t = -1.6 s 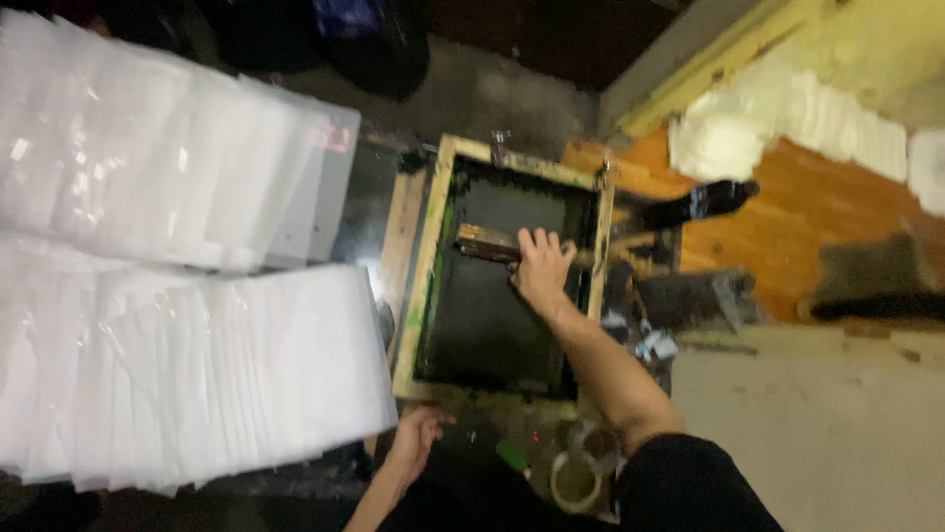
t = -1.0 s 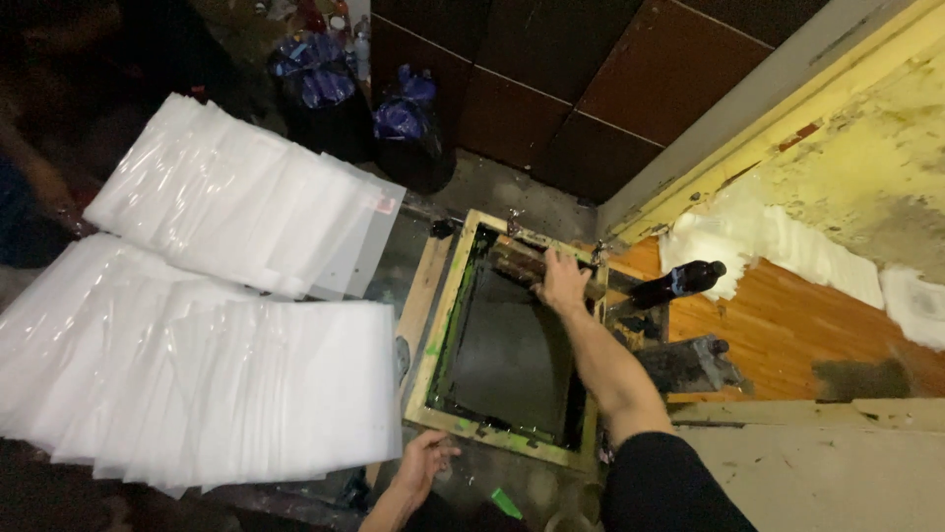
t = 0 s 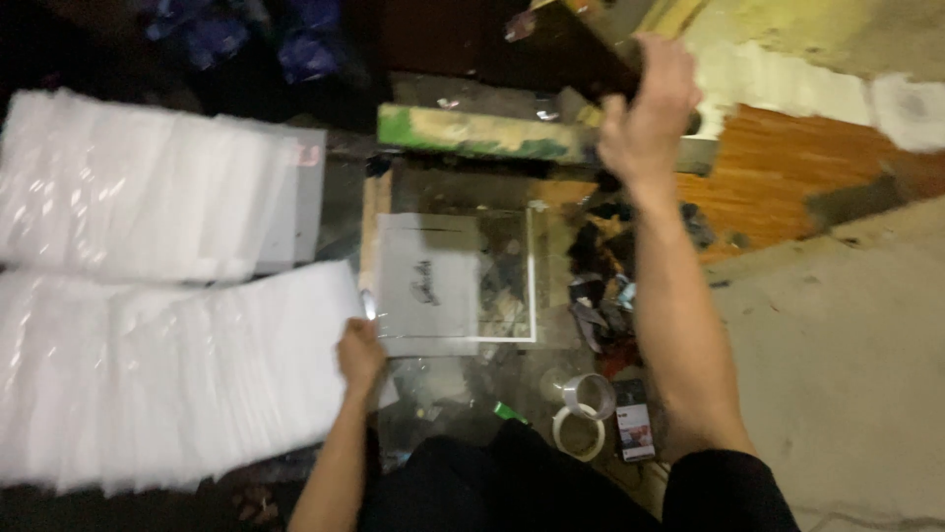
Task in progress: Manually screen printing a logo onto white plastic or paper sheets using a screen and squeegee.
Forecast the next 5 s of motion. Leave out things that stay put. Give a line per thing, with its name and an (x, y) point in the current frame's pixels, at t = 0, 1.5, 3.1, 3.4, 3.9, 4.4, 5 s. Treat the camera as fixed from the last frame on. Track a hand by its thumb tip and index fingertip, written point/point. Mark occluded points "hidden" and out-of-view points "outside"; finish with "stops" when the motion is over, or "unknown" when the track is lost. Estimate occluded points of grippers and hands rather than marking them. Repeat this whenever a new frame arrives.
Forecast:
wooden squeegee: (605, 62) (600, 58) hidden (523, 295) (491, 165) (495, 299) (486, 190)
wooden printing screen frame: (539, 140) (532, 128) hidden (481, 239) (477, 261) (478, 249) (479, 262)
translucent white plastic sheet: (427, 282) (193, 353) hidden hidden hidden hidden hidden
left hand: (366, 322)/(366, 331) (503, 305)/(495, 272) (458, 307)/(426, 276) (447, 343)/(439, 340) (432, 364)/(431, 357) (423, 352)/(417, 354) (421, 360)/(411, 352)
right hand: (611, 103)/(632, 41) (601, 85)/(622, 26) unknown

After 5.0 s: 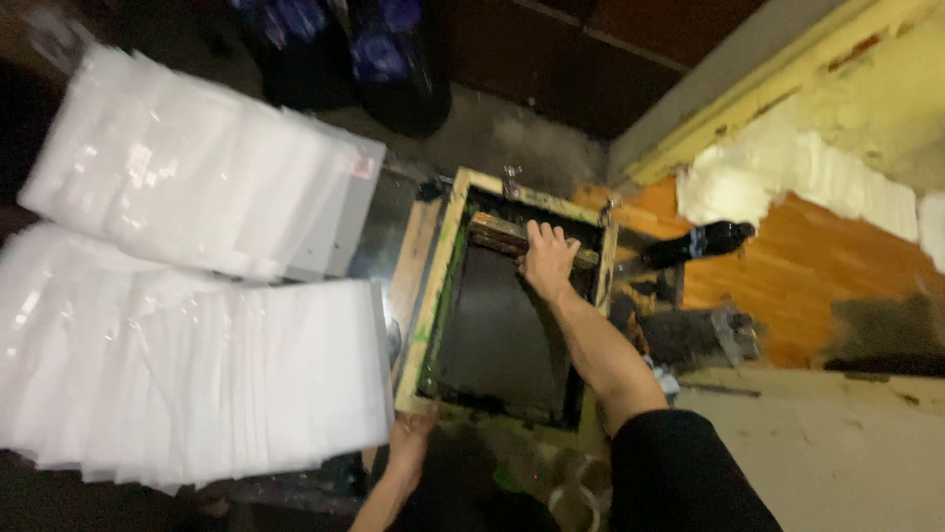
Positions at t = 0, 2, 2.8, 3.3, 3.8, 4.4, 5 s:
wooden squeegee: (533, 242) hidden hidden hidden (687, 65) (705, 141) (702, 155)
wooden printing screen frame: (506, 307) hidden hidden hidden (603, 139) (623, 189) (619, 188)
translucent white plastic sheet: hidden (483, 340) (107, 378) (121, 377) (121, 377) hidden hidden
translucent white plastic sheet: hidden hidden hidden (336, 364) (479, 327) (501, 324) (503, 319)
left hand: (434, 404)/(425, 391) (430, 372)/(422, 373) (140, 455)/(111, 473) (354, 402)/(352, 370) (489, 373)/(480, 330) (499, 367)/(493, 327) (503, 361)/(497, 321)

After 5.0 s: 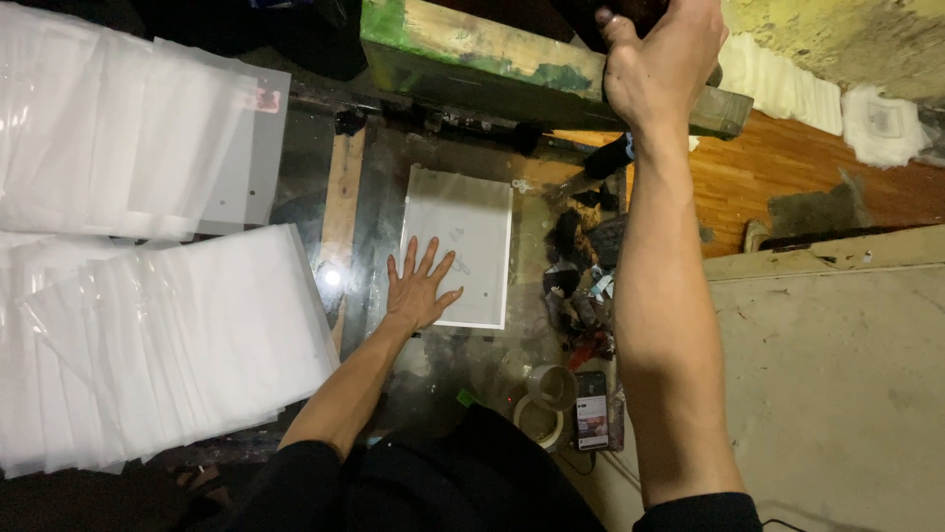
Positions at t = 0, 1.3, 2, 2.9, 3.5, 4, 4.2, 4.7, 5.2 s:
wooden squeegee: (628, 18) (465, 209) (462, 306) (557, 181) (622, 33) (614, 2) outside (628, 46) (627, 43)
wooden printing screen frame: (546, 71) (445, 237) (451, 229) (498, 200) (545, 116) (522, 90) (524, 84) (553, 102) (538, 110)
translucent white plastic sheet: (456, 248) hidden hidden (452, 279) (349, 272) (7, 364) (38, 378) stops
translucent white plastic sheet: hidden hidden hidden hidden hidden hidden (260, 323) (396, 282) (457, 252)
left hand: (460, 290)/(451, 252) (405, 352)/(403, 352) (399, 361)/(390, 364) (416, 276)/(407, 272) (261, 339)/(271, 334) (160, 390)/(86, 407) (305, 353)/(280, 315) (426, 318)/(416, 285) (478, 300)/(472, 260)
right hand: (608, 10)/outside (467, 232)/(467, 192) (462, 322)/(463, 298) (573, 212)/(583, 182) (614, 86)/(647, 15) (626, 39)/outside (629, 38)/outside (606, 48)/(650, 23) (602, 59)/(642, 3)

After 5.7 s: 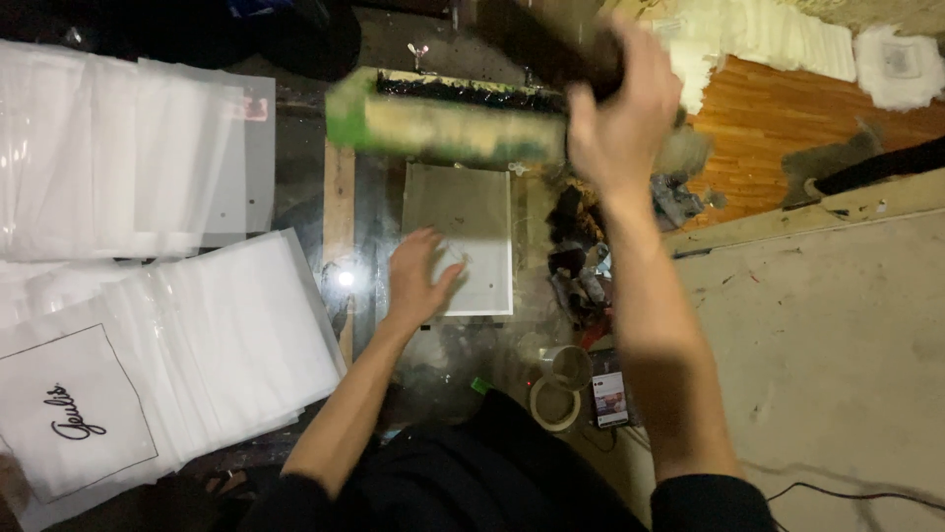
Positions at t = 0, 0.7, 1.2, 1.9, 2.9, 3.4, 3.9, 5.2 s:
wooden squeegee: (569, 44) (466, 128) (474, 278) (459, 182) (580, 32) outside hidden (601, 13)
wooden printing screen frame: (509, 126) (455, 226) (450, 219) (453, 223) (490, 120) (541, 81) hidden (536, 69)
translucent white plastic sheet: (458, 239) hidden hidden hidden (459, 262) (462, 240) (468, 240) (99, 371)
left hand: (461, 264)/(447, 238) (403, 348)/(395, 342) (396, 351)/(385, 335) (392, 351)/(389, 346) (414, 303)/(413, 322) (412, 298)/(402, 310) (419, 303)/(407, 313) (406, 349)/(407, 317)
right hand: (581, 88)/(607, 20) (461, 155)/(465, 119) (483, 297)/(475, 262) (459, 203)/(455, 169) (596, 76)/(618, 6) (601, 44)/outside unknown

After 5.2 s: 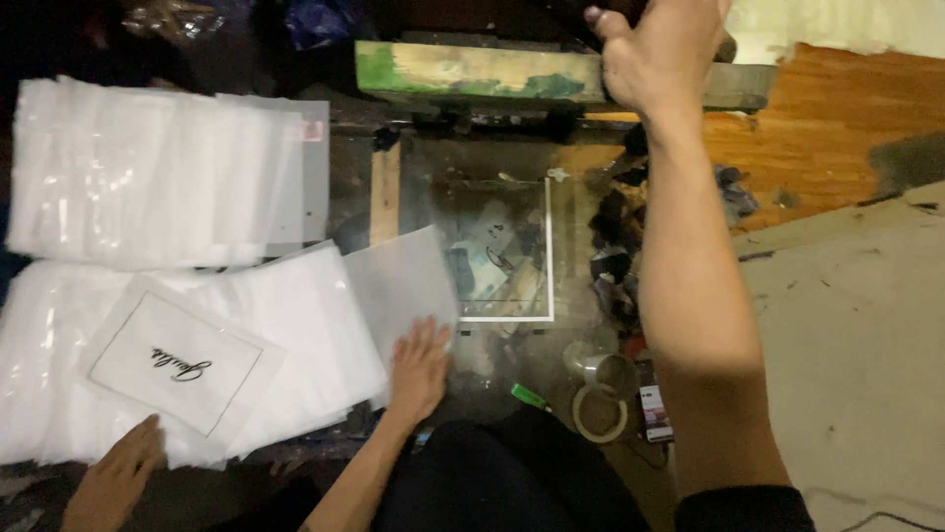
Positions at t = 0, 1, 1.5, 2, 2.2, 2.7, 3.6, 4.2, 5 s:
wooden squeegee: (620, 18) outside (508, 279) (500, 184) (501, 313) (509, 300) (520, 291) (602, 21) outside
wooden printing screen frame: (558, 77) (540, 76) (489, 227) (486, 230) (478, 231) (474, 226) (487, 221) (541, 123) (554, 76)
translucent white plastic sheet: (402, 303) (492, 238) hidden hidden hidden hidden hidden (479, 250) (121, 425)
left hand: (443, 354)/(445, 323) (533, 295)/(530, 260) (440, 345)/(419, 331) (437, 347)/(404, 329) (434, 346)/(407, 333) (433, 351)/(405, 345) (436, 334)/(406, 322) (432, 294)/(434, 306) (118, 487)/(140, 486)
right hand: (597, 9)/outside (587, 15)/outside (523, 282)/(512, 260) (507, 197)/(495, 175) (517, 313)/(496, 291) (516, 330)/(508, 288) (538, 303)/(526, 276) (628, 79)/(626, 8) (643, 38)/(636, 8)

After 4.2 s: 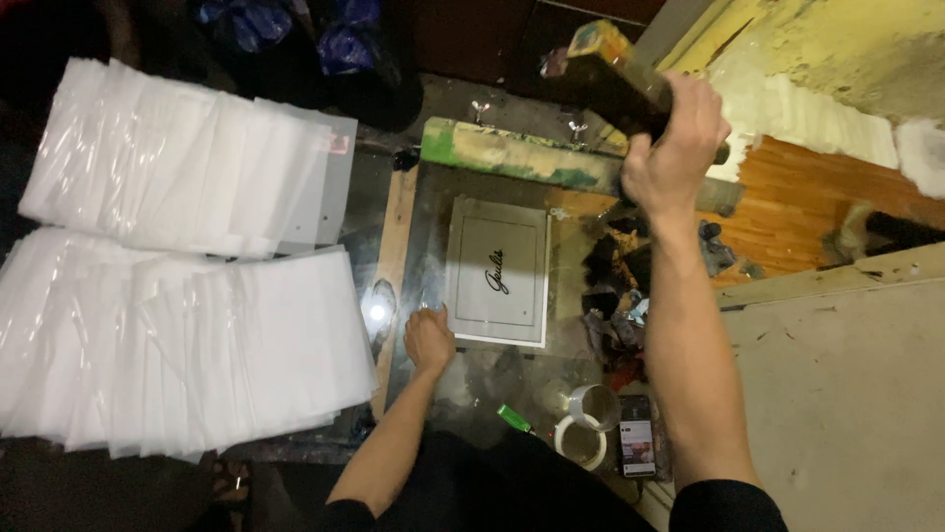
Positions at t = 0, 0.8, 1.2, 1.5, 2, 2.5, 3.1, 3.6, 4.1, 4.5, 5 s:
wooden squeegee: (638, 92) (630, 59) (641, 42) (649, 63) (644, 53) (633, 59) (632, 56) (628, 71) (632, 57) (628, 52) (635, 55)
wooden printing screen frame: (576, 166) (571, 133) (568, 126) (580, 137) (599, 138) (564, 134) (558, 134) (575, 149) (580, 141) stops
translucent white plastic sheet: (498, 272) (135, 395) (163, 360) (163, 360) (163, 360) hidden hidden hidden hidden hidden hidden
translucent white plastic sheet: hidden hidden (312, 333) (395, 337) (493, 290) (456, 288) (471, 354) (492, 290) (509, 282) stops
left hand: (440, 312)/(438, 324) (98, 468)/(119, 470) (342, 366)/(321, 331) (409, 377)/(415, 349) (464, 265)/(461, 252) (401, 245)/(404, 245) (488, 286)/(464, 319) (464, 239)/(439, 221) (503, 276)/(479, 243) (491, 281)/(476, 244) (491, 275)/(476, 241)
right hand: (653, 140)/(659, 85) (651, 113)/(647, 88) (668, 76)/(678, 70) (653, 90)/(681, 39) (649, 88)/(678, 39) (647, 87)/(676, 45) (634, 85)/(663, 37) (629, 94)/(655, 50) (631, 90)/(660, 43) stops

